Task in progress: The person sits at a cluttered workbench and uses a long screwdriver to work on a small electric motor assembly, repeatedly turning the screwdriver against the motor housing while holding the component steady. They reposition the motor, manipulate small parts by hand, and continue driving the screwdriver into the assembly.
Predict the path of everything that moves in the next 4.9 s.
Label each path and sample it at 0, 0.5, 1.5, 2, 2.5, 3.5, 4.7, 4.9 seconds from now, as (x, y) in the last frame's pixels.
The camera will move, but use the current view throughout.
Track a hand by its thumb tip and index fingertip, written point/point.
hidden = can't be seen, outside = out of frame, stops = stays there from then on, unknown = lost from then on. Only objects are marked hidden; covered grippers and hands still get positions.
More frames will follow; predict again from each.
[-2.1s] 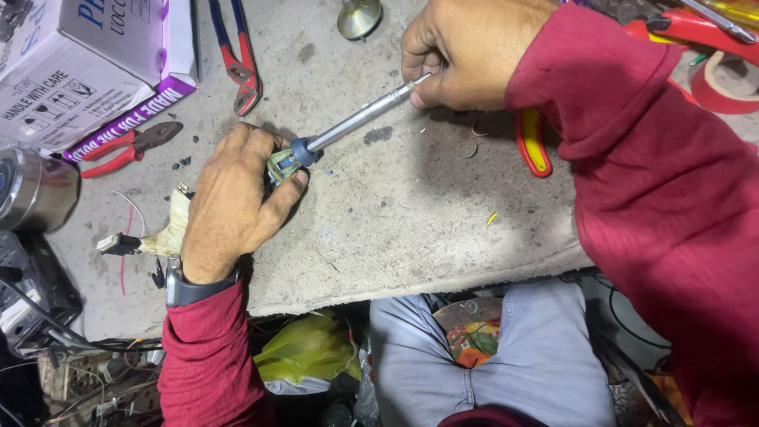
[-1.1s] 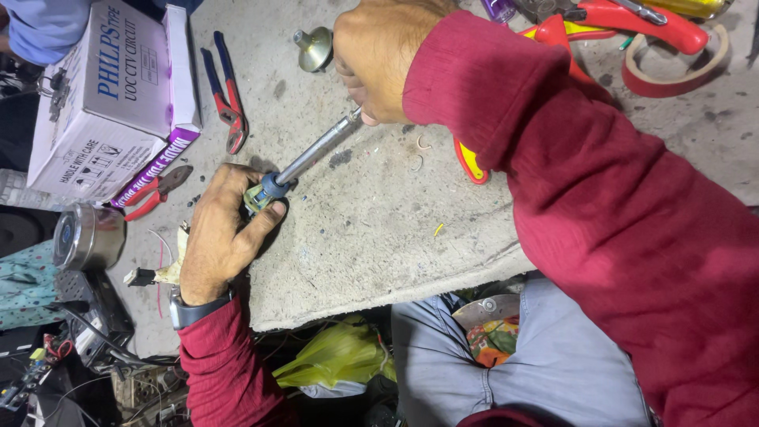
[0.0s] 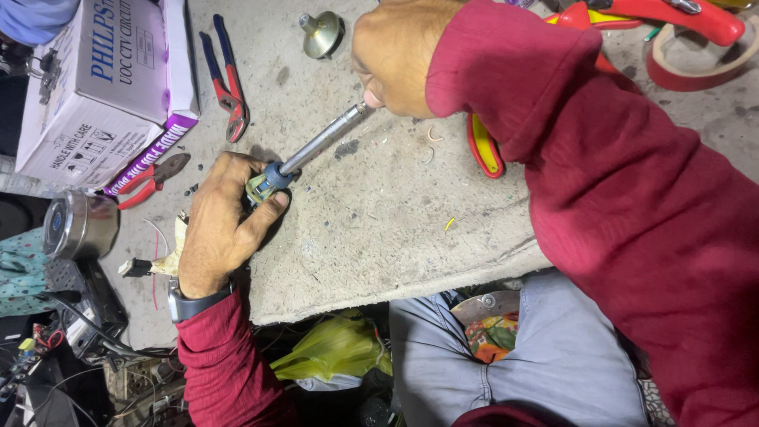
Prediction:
long metal shaft with blue collar and plastic cage end: (311, 149) (315, 148) (336, 134) stops
right hand: (374, 100)/(387, 89) (393, 105)/(391, 92) (422, 89)/(424, 76) (418, 93)/(420, 74) (419, 100)/(426, 81) (417, 100)/(415, 69) (422, 120)/(416, 73) (413, 129)/(412, 81)

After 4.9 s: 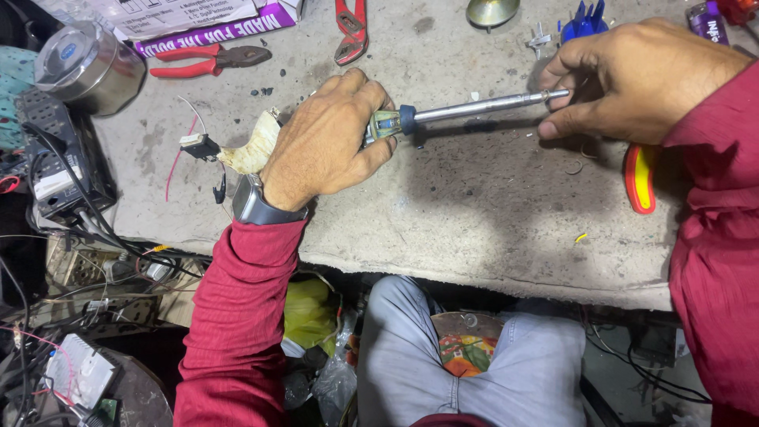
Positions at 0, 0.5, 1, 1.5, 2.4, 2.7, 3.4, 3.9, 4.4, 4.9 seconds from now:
long metal shaft with blue collar and plastic cage end: (467, 109) (469, 118) (465, 119) (465, 109) (463, 111) (462, 111) (462, 108) (461, 110) (463, 105) (512, 90)
right hand: (547, 136)/(559, 92) (556, 136)/(559, 89) (562, 120)/(578, 122) (557, 108)/(560, 101) (554, 109)/(560, 111) (558, 109)/(564, 110) (547, 103)/(542, 92) (550, 106)/(543, 90) (548, 95)/(541, 91) (585, 55)/(580, 55)

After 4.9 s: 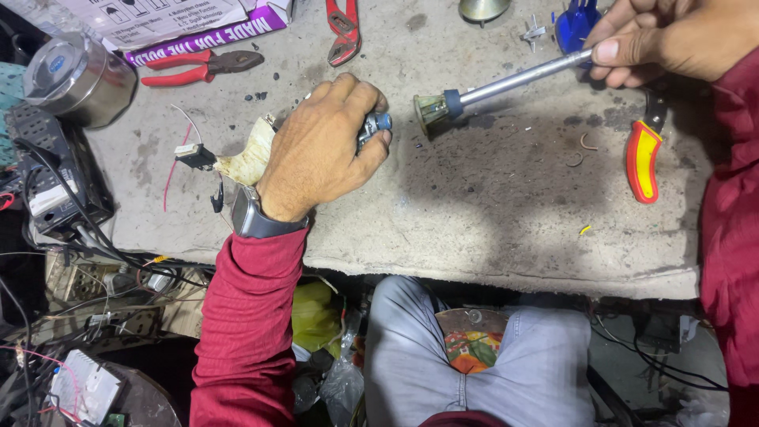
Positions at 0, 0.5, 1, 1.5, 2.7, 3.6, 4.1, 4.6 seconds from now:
long metal shaft with blue collar and plastic cage end: (508, 84) (507, 92) (506, 92) (507, 92) (503, 92) (499, 103) (503, 101) (497, 107)
small blue plastic coupler: (383, 121) (387, 120) (389, 121) (392, 122) (400, 121) (403, 106) (393, 114) (386, 99)
left hand: (382, 137)/(373, 110) (388, 137)/(384, 119) (392, 135)/(386, 117) (395, 133)/(390, 113) (397, 137)/(396, 114) (402, 124)/(399, 101) (394, 129)/(392, 101) (389, 120)/(382, 96)
right hand: (580, 46)/(575, 46) (574, 65)/(572, 59) (574, 65)/(572, 62) (573, 68)/(571, 62) (566, 71)/(563, 65) (570, 110)/(572, 86) (563, 115)/(566, 92) (546, 111)/(564, 107)

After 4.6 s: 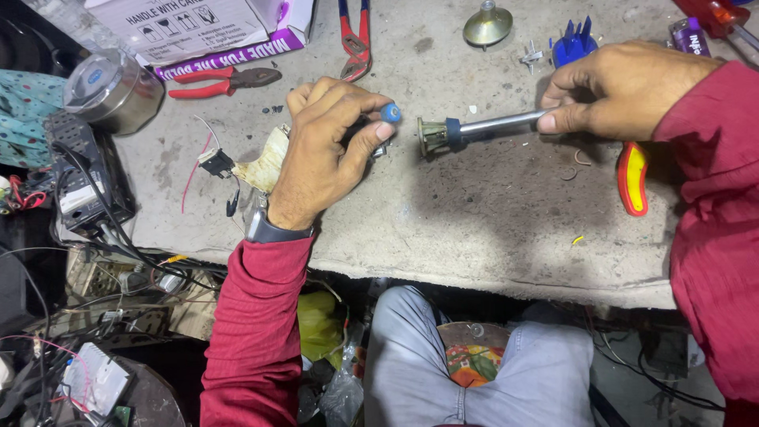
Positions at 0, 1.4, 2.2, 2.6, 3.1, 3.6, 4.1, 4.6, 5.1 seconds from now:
long metal shaft with blue collar and plastic cage end: (498, 123) (538, 42) (572, 29) (541, 44) (537, 44) (537, 43) (544, 42) (549, 43) (522, 48)
small blue plastic coupler: (391, 113) (412, 113) (445, 122) (439, 115) (432, 107) (439, 108) (446, 102) (455, 104) (434, 109)
small electric motor with cream cover and wired switch: (269, 160) (327, 146) stops
left hand: (394, 132)/(388, 110) (416, 124)/(421, 118) (451, 139)/(439, 124) (434, 137)/(436, 117) (425, 124)/(421, 88) (424, 119)/(415, 89) (418, 113)/(393, 100) (419, 117)/(405, 98) (432, 124)/(405, 93)
right hand: (544, 128)/(562, 125) outside outside outside (574, 3)/outside (573, 0)/outside outside outside (575, 5)/outside

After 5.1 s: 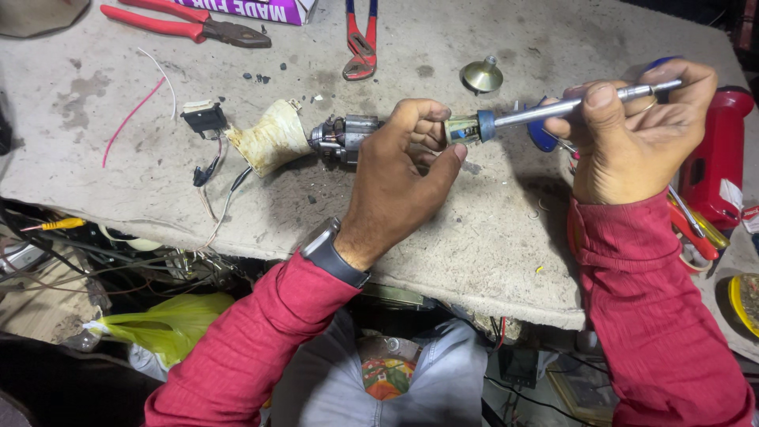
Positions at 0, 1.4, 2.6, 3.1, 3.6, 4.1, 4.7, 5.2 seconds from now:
long metal shaft with blue collar and plastic cage end: (553, 109) (555, 108) (523, 96) (523, 97) (517, 101) stops
small blue plastic coupler: (459, 134) (461, 127) (437, 109) (435, 112) (430, 115) (430, 123) stops
left hand: (463, 148)/(446, 112) (464, 149)/(426, 72) (436, 130)/(403, 68) (435, 132)/(399, 68) (430, 132)/(405, 70) (433, 137)/(408, 76) stops
right hand: (596, 91)/(653, 83) (602, 87)/(643, 85) (644, 76)/(623, 78) (641, 72)/(616, 101) (635, 83)/(611, 103) (636, 82)/(613, 97) (639, 84)/(618, 90) (640, 79)/(620, 91)

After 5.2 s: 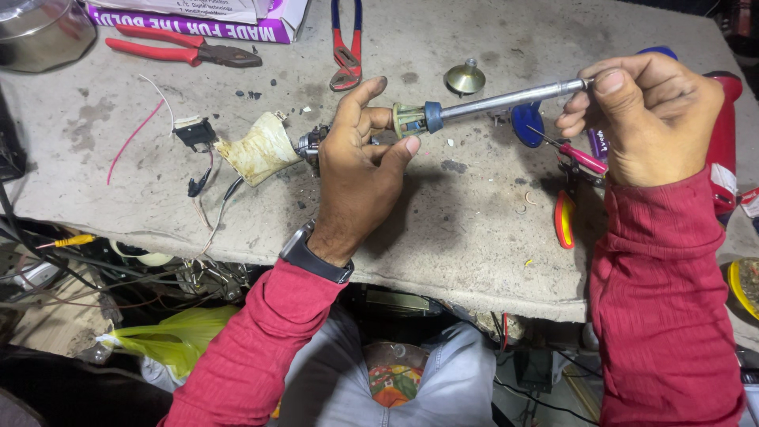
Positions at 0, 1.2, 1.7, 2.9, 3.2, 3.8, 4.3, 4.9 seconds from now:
long metal shaft with blue collar and plastic cage end: (493, 102) (516, 129) (509, 95) (489, 130) stops
small blue plastic coupler: (413, 125) (424, 158) (414, 141) hidden hidden hidden hidden hidden
small electric motor with cream cover and wired switch: (310, 145) (310, 145) (310, 145) (355, 147) stops
left hand: (412, 141)/(380, 80) (434, 184)/(419, 131) (403, 124)/(391, 83) (371, 174)/(352, 121) (369, 175)/(357, 128) (364, 171)/(352, 127) (370, 173)/(349, 132) (371, 174)/(350, 131)
right hand: (606, 67)/(591, 81) (597, 76)/(590, 93) (581, 83)/(577, 90) (383, 151)/(389, 137) (392, 158)/(400, 150) (398, 156)/(405, 150) (398, 147)/(400, 140) (395, 135)/(401, 150)

